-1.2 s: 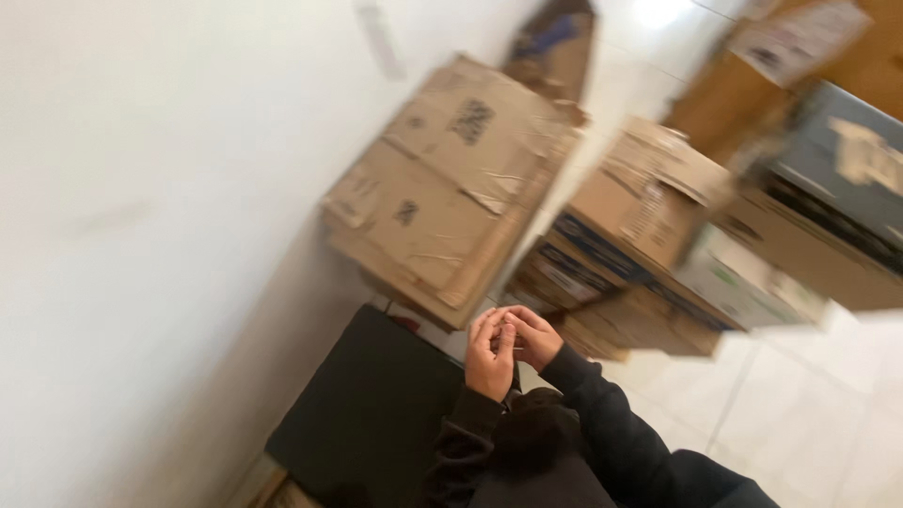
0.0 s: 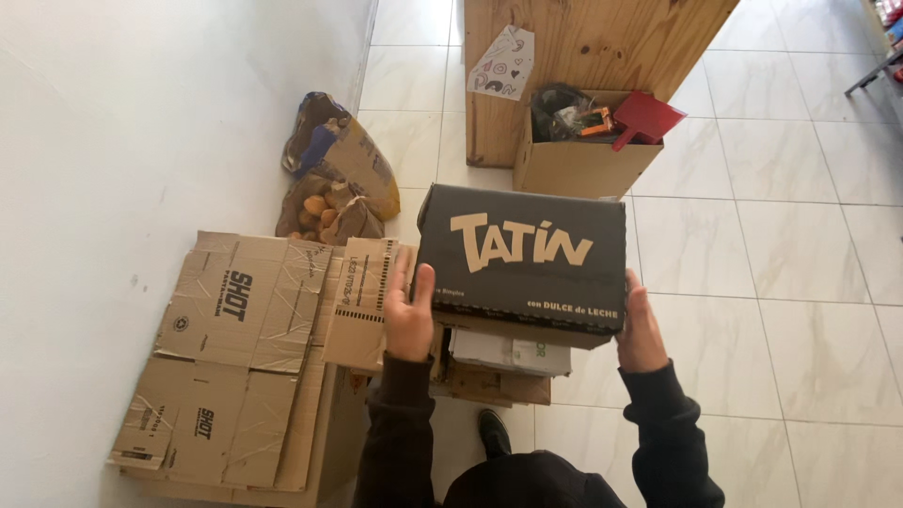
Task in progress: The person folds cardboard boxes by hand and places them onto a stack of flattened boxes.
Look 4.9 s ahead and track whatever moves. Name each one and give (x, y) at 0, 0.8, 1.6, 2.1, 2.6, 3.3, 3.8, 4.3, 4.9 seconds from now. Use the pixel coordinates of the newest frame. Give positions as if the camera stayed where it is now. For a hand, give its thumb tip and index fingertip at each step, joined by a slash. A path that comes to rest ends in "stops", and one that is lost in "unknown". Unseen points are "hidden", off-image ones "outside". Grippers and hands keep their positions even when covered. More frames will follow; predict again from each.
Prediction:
black and brown Tatín cardboard box: (521, 264) (379, 449) outside outside outside outside outside outside outside
left hand: (421, 266)/(397, 247) outside outside outside outside outside outside outside outside
right hand: (645, 285)/(631, 272) (561, 398)/(543, 337) outside outside outside outside outside outside outside

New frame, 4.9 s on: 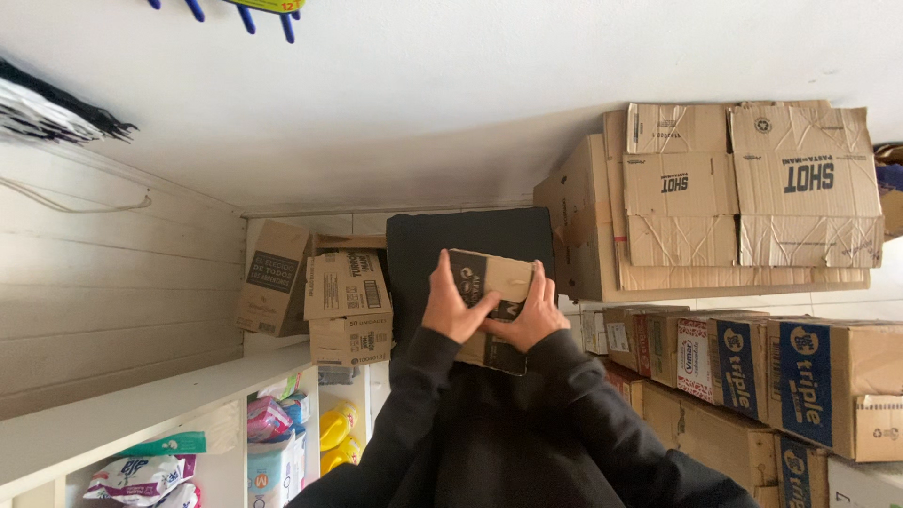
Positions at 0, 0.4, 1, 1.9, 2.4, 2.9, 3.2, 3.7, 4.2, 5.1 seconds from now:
black and brown Tatín cardboard box: (491, 308) (505, 304) (501, 307) (517, 304) (501, 308) (538, 305) (543, 273) (625, 248) (817, 172) (851, 188)
left hand: (492, 293)/(440, 253) (502, 296)/(456, 244) (450, 294)/(446, 263) (511, 282)/(524, 287) (496, 314)/(477, 292) (451, 300)/(437, 280) (457, 294)/(422, 275) (538, 271)/(514, 247) (619, 265)/(587, 236) (696, 370)/(705, 332)
right hand: (471, 331)/(535, 266) (495, 308)/(548, 267) (548, 291)/(565, 277) (511, 294)/(521, 271) (558, 316)/(562, 304) (613, 314)/(612, 303) (695, 332)/(639, 291) (627, 294)/(627, 295) (751, 240)/(753, 241) (685, 325)/(670, 306)

